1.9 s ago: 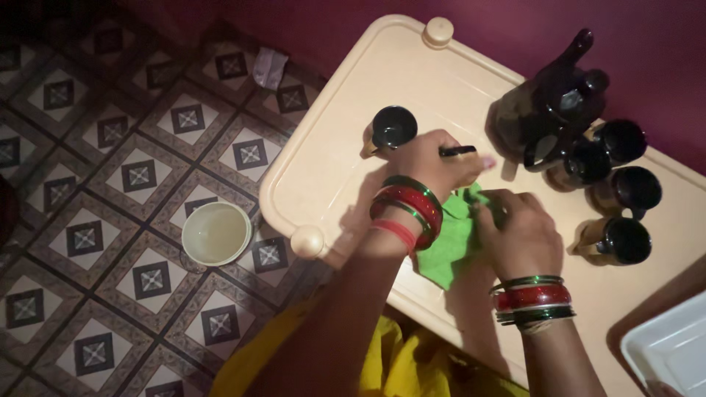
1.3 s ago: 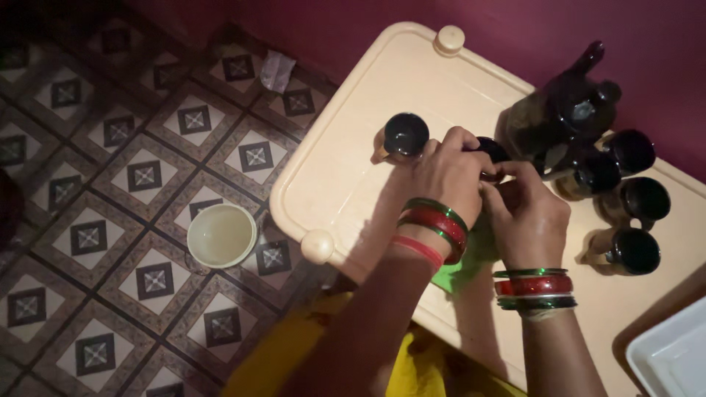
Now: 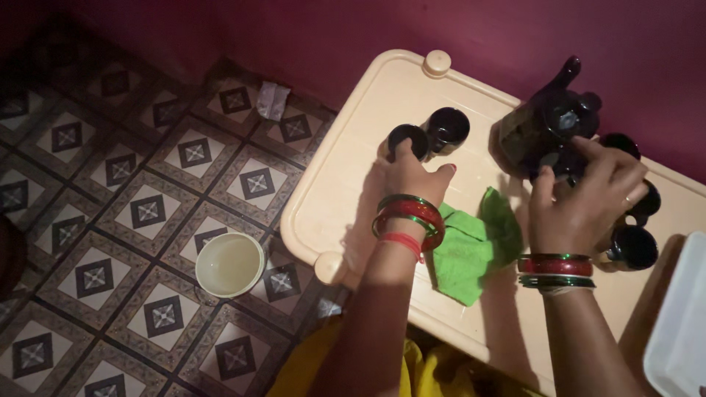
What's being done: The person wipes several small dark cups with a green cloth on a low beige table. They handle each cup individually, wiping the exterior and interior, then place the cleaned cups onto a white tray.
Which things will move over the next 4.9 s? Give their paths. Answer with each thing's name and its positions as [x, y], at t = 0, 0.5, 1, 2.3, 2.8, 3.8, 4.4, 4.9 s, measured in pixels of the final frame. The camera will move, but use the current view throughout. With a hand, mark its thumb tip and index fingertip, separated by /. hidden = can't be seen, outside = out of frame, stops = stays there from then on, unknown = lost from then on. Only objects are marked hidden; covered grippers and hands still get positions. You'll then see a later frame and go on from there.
small dark cup: [567, 169] [567, 169] [586, 185] [353, 153] [333, 201] [435, 223] [391, 206] [394, 208]
green cloth: [472, 245] [472, 245] [472, 245] [472, 245] [461, 226] [425, 196] [406, 234] [409, 268]
dark teapot: [546, 127] [548, 138] [556, 143] stops
left hand: [450, 170]/[406, 143] [444, 163]/[400, 135] [456, 149]/[430, 129] [370, 128]/[394, 133] [326, 176]/[337, 177] [409, 164]/[428, 165] [383, 138]/[400, 142] [400, 145]/[394, 148]
right hand: [548, 178]/[576, 152] [520, 176]/[553, 160] [554, 205]/[557, 192] [453, 189]/[442, 172] [438, 235]/[451, 216] [439, 177]/[451, 177] [423, 218]/[425, 149] [397, 237]/[425, 140]

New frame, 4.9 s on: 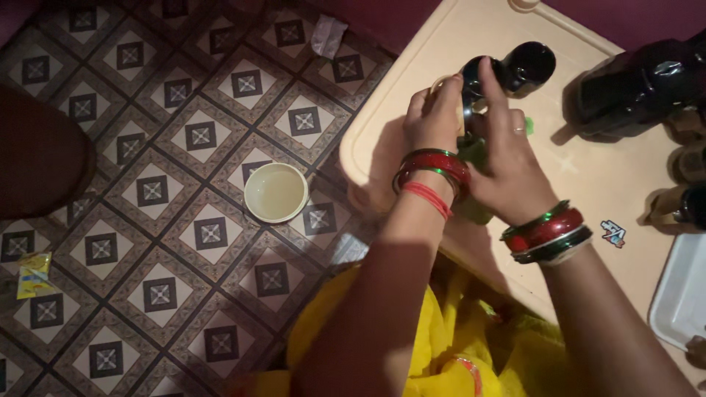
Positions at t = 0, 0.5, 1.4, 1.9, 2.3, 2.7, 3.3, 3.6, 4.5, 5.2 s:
small dark cup: [461, 107] [459, 104] [470, 109] [451, 116] [453, 118] [461, 115] [473, 124] [493, 136] [517, 152] [520, 151]
green cloth: [474, 160] [473, 165] [477, 174] [461, 182] [464, 181] [474, 182] [486, 173] [507, 172] [515, 191] [486, 212]
left hand: [455, 75]/[446, 84] [458, 73]/[451, 80] [457, 64]/[465, 80] [433, 72]/[449, 87] [441, 69]/[468, 76] [434, 69]/[456, 74] [450, 86]/[467, 88] [476, 90]/[493, 111] [510, 108]/[522, 127] [510, 110]/[512, 141]
right hand: [443, 166]/[489, 60] [458, 155]/[488, 56] [485, 146]/[502, 54] [478, 157]/[469, 65] [475, 154]/[485, 57] [501, 148]/[501, 96] [536, 140]/[550, 139] [532, 123]/[553, 105] [566, 144]/[575, 133] [519, 192]/[531, 187]

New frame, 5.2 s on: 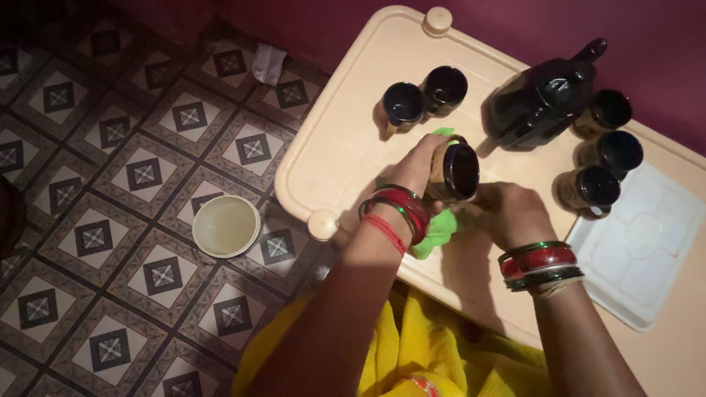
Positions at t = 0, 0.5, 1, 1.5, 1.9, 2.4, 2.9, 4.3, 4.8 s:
small dark cup: [453, 171] [443, 167] [452, 172] [461, 175] [481, 177] [554, 229] [577, 257] [536, 204] [528, 201]
green cloth: [439, 226] [485, 190] [471, 192] [476, 190] [478, 210] [438, 188] stops
white tray with printed face: [640, 245] [640, 245] [640, 245] [640, 245] [640, 245] [640, 245] [632, 231] outside [696, 219]
left hand: [439, 134]/[446, 161] [427, 132]/[441, 142] [444, 140]/[445, 145] [457, 143]/[455, 149] [473, 137]/[479, 137] [557, 176]/[565, 182] [591, 215]/[591, 236] [541, 162]/[540, 190] [532, 158]/[532, 185]
right hand: [461, 207]/[473, 200] [543, 148]/[533, 156] [479, 153]/[491, 150] [488, 155]/[503, 156] [516, 175]/[516, 184] [669, 232]/[681, 240] [655, 250]/[671, 276] [680, 262]/[681, 257] [671, 258]/[662, 249]

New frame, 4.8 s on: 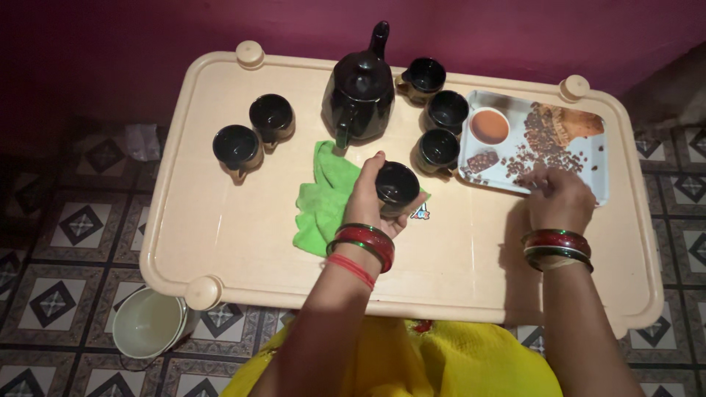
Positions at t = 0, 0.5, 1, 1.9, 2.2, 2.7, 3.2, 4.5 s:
small dark cup: [395, 187] [392, 187] [401, 180] [401, 178] [393, 178] [392, 178] [389, 177] [289, 188]
small dark cup: [436, 152] [435, 152] [495, 119] [497, 115] [496, 119] [486, 116] stops
white tray with printed face: [534, 147] [523, 156] stops
left hand: [377, 150]/[395, 170] [373, 150]/[390, 170] [402, 162]/[392, 168] [398, 160]/[392, 167] [384, 160]/[387, 166] [383, 161]/[385, 166] [379, 160]/[380, 165] [265, 176]/[283, 171]
right hand: [540, 183]/[529, 179] [439, 174]/[446, 157] [502, 140]/[513, 131] [487, 129]/[511, 123] [487, 126]/[527, 119] [480, 136]/[548, 113] [463, 164]/[497, 143] [289, 148]/[286, 126]

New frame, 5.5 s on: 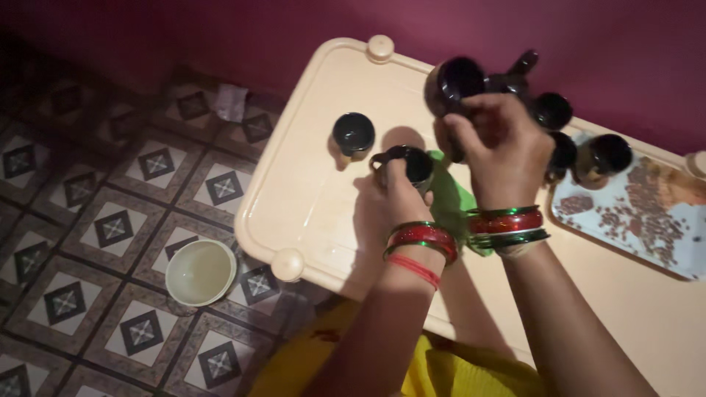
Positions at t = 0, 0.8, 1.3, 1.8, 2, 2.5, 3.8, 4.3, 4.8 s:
small dark cup: [456, 87] [519, 164] [492, 188] [478, 211] stops
small dark cup: [407, 169] [407, 169] [368, 178] [328, 203] [323, 222] [339, 200] [359, 210] [357, 210] [352, 211]
green cloth: [455, 201] [455, 201] [455, 201] [368, 244] [356, 247] [337, 265] [279, 294] [265, 306] [246, 312]
left hand: [395, 154]/[404, 160] [397, 157]/[403, 164] [354, 163]/[362, 168] [283, 186]/[310, 185] [277, 204]/[299, 213] [311, 163]/[327, 174] [305, 151]/[345, 175] [298, 146]/[345, 183] [291, 144]/[341, 174]
right hand: [452, 119]/[470, 105] [533, 170]/[544, 163] [494, 197]/[505, 179] [402, 204]/[411, 191] [402, 195]/[424, 166] [422, 162]/[415, 164] [375, 165]/[362, 167] [369, 175]/[361, 175] [365, 185]/[357, 176]

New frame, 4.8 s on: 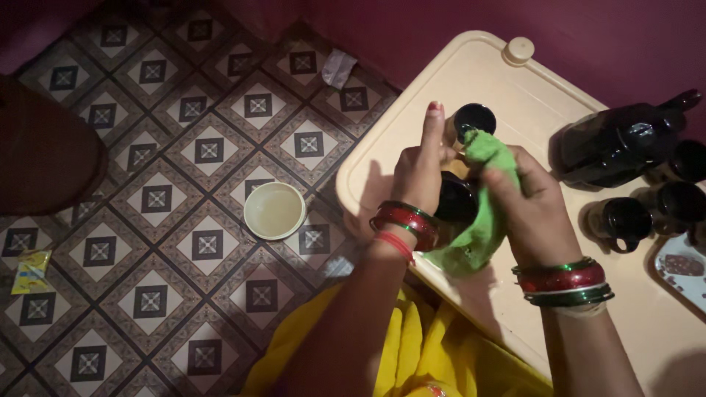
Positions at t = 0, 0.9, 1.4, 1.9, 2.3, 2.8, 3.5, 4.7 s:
small dark cup: [457, 191] [467, 185] [477, 187] [466, 177] [455, 167] [465, 167] [442, 163] [440, 166]
green cloth: [483, 204] [500, 204] [524, 212] [494, 214] [476, 219] [472, 214] [459, 202] [478, 194]
left hand: [431, 107]/[451, 154] [412, 114]/[472, 146] [434, 118]/[474, 138] [416, 112]/[463, 139] [403, 98]/[446, 135] [416, 108]/[448, 147] [385, 135]/[426, 134] [375, 149]/[383, 162]
right hand: [490, 167]/[480, 157] [515, 157]/[506, 145] [559, 162]/[544, 159] [505, 188]/[496, 161] [499, 186]/[483, 155] [505, 176]/[491, 147] [497, 184]/[482, 153] [490, 180]/[482, 147]

